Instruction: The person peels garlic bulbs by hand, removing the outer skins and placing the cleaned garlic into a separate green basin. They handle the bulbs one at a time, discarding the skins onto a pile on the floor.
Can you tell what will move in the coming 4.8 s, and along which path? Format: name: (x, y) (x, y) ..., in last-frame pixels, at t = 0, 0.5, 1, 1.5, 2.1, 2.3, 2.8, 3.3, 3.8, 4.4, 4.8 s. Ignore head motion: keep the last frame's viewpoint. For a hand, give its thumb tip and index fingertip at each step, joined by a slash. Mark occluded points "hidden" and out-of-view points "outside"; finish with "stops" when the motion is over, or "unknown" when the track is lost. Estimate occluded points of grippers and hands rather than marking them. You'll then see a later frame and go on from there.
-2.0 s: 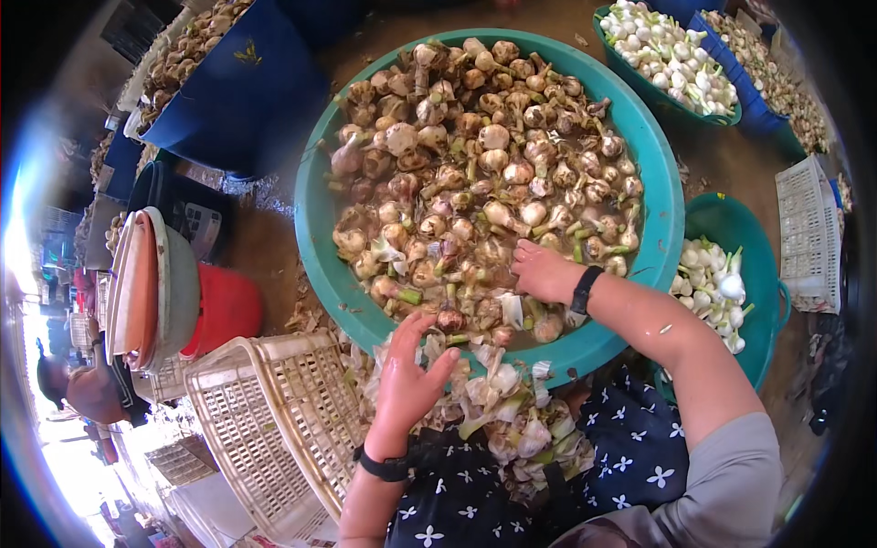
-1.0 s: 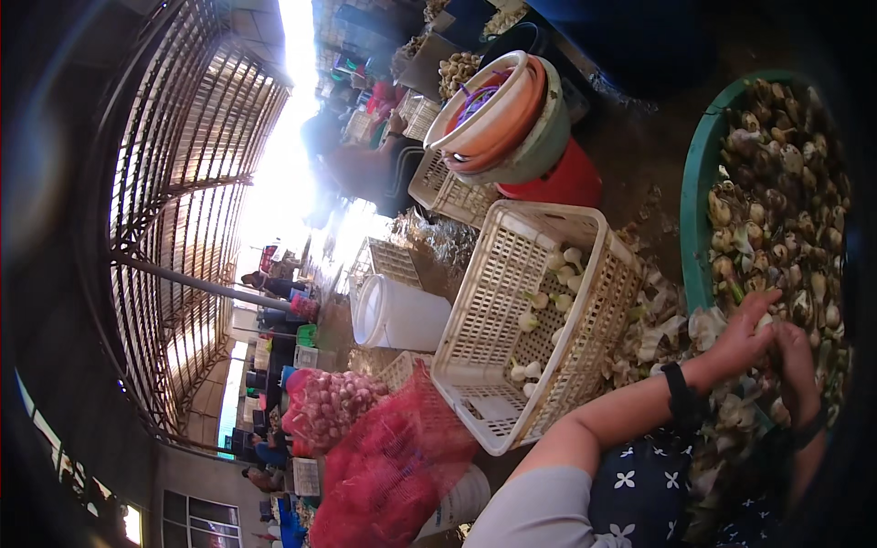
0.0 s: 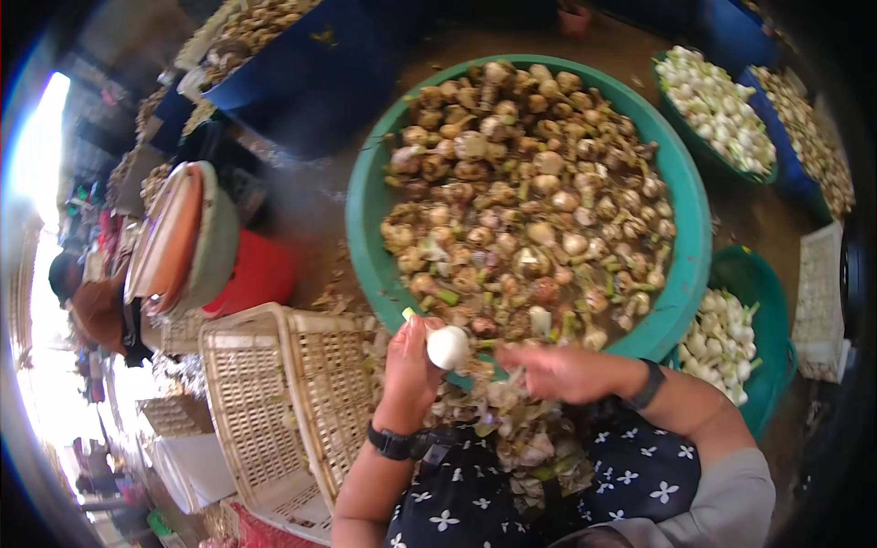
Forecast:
garlic bulb with long stem: hidden hidden (482, 337) (486, 337) (485, 341) (480, 339) (436, 318) (578, 340) hidden hidden hidden
garlic bulb: hidden hidden (538, 274) (538, 274) (538, 274) (538, 274) (538, 274) (538, 274) (522, 275) (465, 339) (478, 326)
left hand: (415, 313)/(434, 315) (469, 324)/(466, 307) (461, 310)/(485, 321) (476, 324)/(474, 317) (481, 362)/(504, 337) (475, 358)/(493, 337) (416, 306)/(426, 302) (448, 326)/(430, 297) (471, 320)/(472, 305) (462, 323)/(466, 306) (458, 337)/(460, 311)
right hand: (533, 374)/(504, 363) (548, 273)/(558, 262) (496, 330)/(489, 319) (489, 321)/(492, 330) (490, 331)/(495, 333) (489, 334)/(495, 340) (531, 373)/(523, 365) (585, 274)/(544, 324) (519, 255)/(525, 229) (482, 324)/(484, 338) (486, 308)/(474, 317)

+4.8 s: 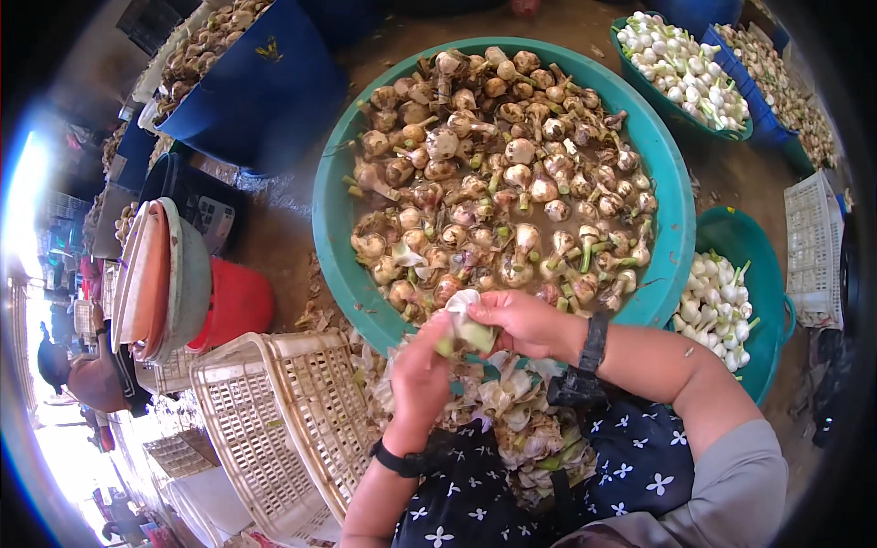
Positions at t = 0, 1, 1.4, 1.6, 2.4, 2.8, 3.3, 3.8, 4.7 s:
garlic bulb: hidden (516, 270) (447, 344) (452, 350) (396, 311) (432, 315) (428, 302) (446, 339) (251, 399)
left hand: (446, 342)/(444, 315) (359, 331)/(388, 319) (443, 318)/(448, 314) (453, 328)/(454, 323) (372, 321)/(387, 311) (406, 324)/(411, 319) (394, 282)/(424, 290) (466, 325)/(458, 307) (250, 411)/(257, 386)
right hand: (470, 308)/(459, 319) (512, 252)/(516, 249) (478, 352)/(488, 341) (475, 349)/(490, 344) (516, 361)/(507, 361) (479, 357)/(469, 318) (453, 319)/(446, 297) (476, 314)/(471, 307) (522, 401)/(512, 393)

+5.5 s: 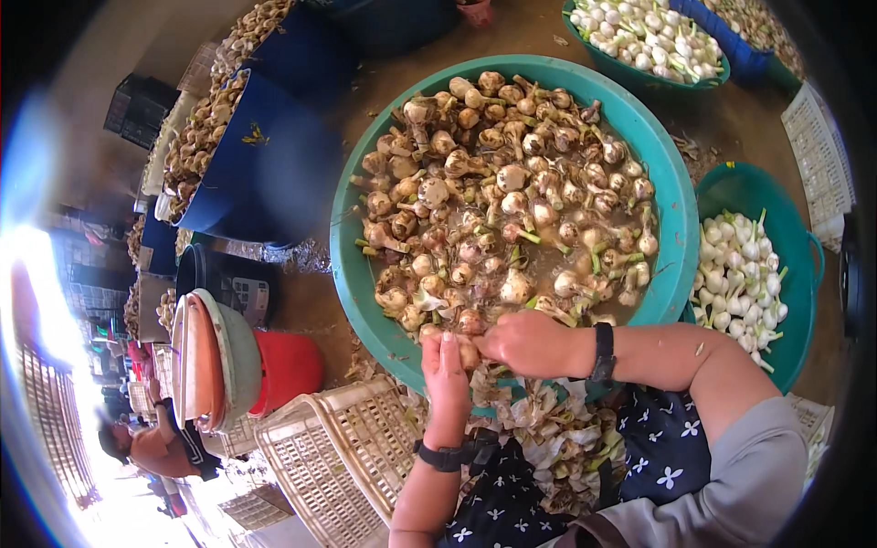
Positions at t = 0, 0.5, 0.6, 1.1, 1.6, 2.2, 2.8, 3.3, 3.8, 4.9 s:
garlic bulb: (465, 353) (467, 360) (476, 368) (481, 435) hidden hidden hidden hidden hidden hidden
garlic bulb: hidden hidden hidden hidden hidden (480, 353) (420, 369) (454, 392) (419, 393) hidden
left hand: (451, 331)/(457, 340) (454, 349)/(458, 333) (478, 355)/(469, 333) (427, 358)/(420, 353) (466, 370)/(451, 352) (490, 367)/(480, 333) (396, 364)/(413, 349) (454, 383)/(448, 375) (382, 387)/(397, 379) (465, 356)/(484, 351)
right hand: (497, 354)/(489, 343) (480, 350)/(488, 360) (483, 347)/(488, 350) (485, 370)/(478, 375) (511, 330)/(508, 311) (494, 334)/(484, 326) (542, 320)/(527, 321) (471, 379)/(454, 369) (514, 353)/(513, 353) (493, 364)/(504, 369)

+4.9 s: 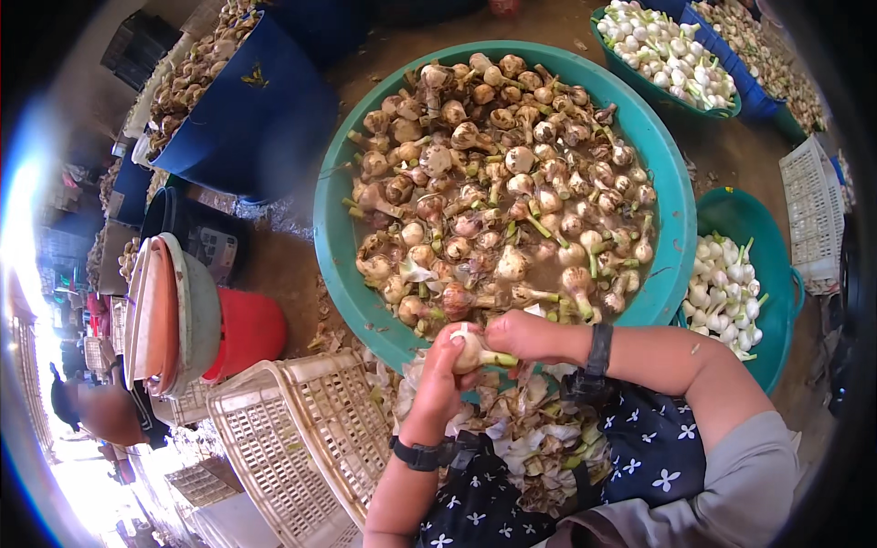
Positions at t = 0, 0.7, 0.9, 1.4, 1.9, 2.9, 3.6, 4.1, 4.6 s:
garlic bulb: (466, 351) (403, 325) (414, 332) (443, 348) (249, 442) hidden hidden hidden hidden
garlic bulb: (513, 264) (513, 264) (513, 264) (513, 264) (513, 264) (456, 341) (411, 334) (244, 488) hidden
left hand: (457, 334)/(476, 331) (394, 334)/(403, 320) (395, 339)/(400, 328) (422, 346)/(418, 343) (262, 449)/(270, 431) (440, 326)/(454, 309) (386, 337)/(399, 326) (249, 446)/(255, 429) (453, 313)/(464, 319)
right hand: (484, 346)/(493, 353) (522, 379)/(509, 369) (529, 384)/(514, 374) (481, 357)/(483, 351) (528, 291)/(536, 270) (477, 329)/(482, 338) (521, 329)/(508, 347) (551, 246)/(548, 238) (484, 337)/(491, 332)

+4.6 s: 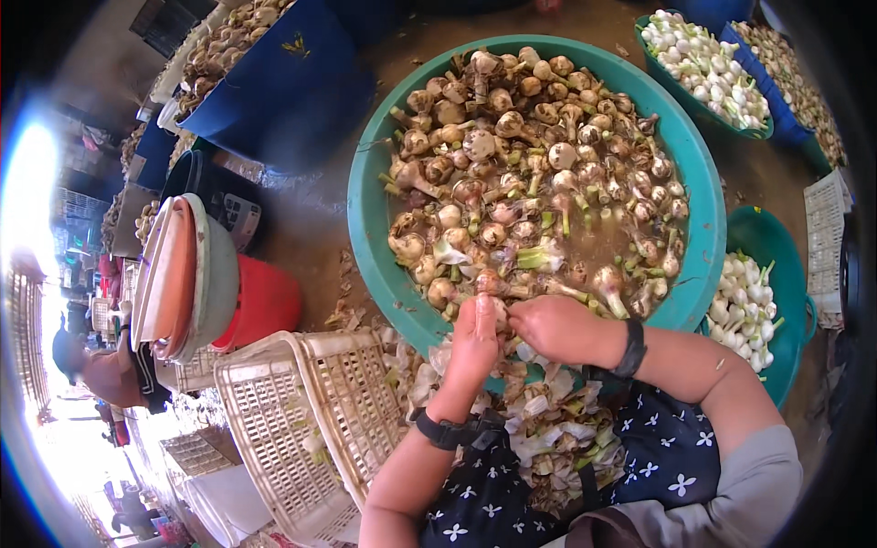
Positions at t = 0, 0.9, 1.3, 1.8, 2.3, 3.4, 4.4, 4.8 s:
garlic bulb: (496, 318) (509, 326) (504, 335) (493, 328) (427, 351) hidden hidden hidden
garlic bulb: hidden hidden hidden hidden hidden (480, 343) (500, 324) (469, 334)
left hand: (489, 298)/(497, 305) (510, 344)/(524, 319) (508, 363)/(517, 348) (491, 336)/(497, 326) (413, 322)/(428, 323) (459, 314)/(482, 324) (497, 350)/(502, 323) (437, 333)/(442, 326)
right hand: (517, 324)/(524, 321) (508, 313)/(511, 324) (516, 332)/(517, 333) (507, 309)/(506, 324) (580, 356)/(565, 362) (509, 350)/(514, 344) (500, 317)/(500, 327) (528, 354)/(516, 350)

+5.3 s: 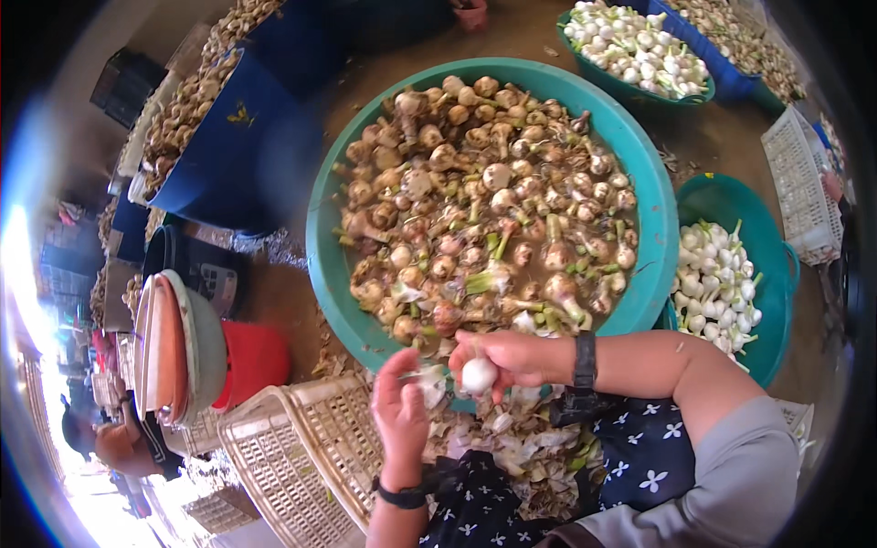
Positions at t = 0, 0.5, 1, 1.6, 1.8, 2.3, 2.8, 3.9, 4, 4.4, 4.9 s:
garlic bulb: hidden hidden (486, 315) (494, 341) (502, 335) (406, 386) hidden hidden hidden hidden hidden
garlic bulb: hidden hidden hidden hidden hidden hidden hidden (498, 366) (504, 353) (436, 370) (516, 482)
left hand: (391, 373)/(394, 357) (335, 517)/(305, 493) (491, 298)/(473, 291) (502, 331)/(484, 316) (507, 354)/(503, 318) (396, 381)/(400, 382) (398, 384)/(420, 369) (506, 357)/(486, 337) (514, 363)/(500, 332) (414, 376)/(432, 360) (521, 474)/(508, 465)
right hand: (465, 332)/(451, 364) (521, 272)/(515, 268) (522, 322)/(521, 317) (505, 323)/(507, 326) (505, 307)/(506, 326) (562, 370)/(543, 381) (513, 303)/(507, 299) (503, 339)/(503, 342) (502, 327)/(509, 340) (596, 400)/(577, 399) (550, 497)/(534, 476)

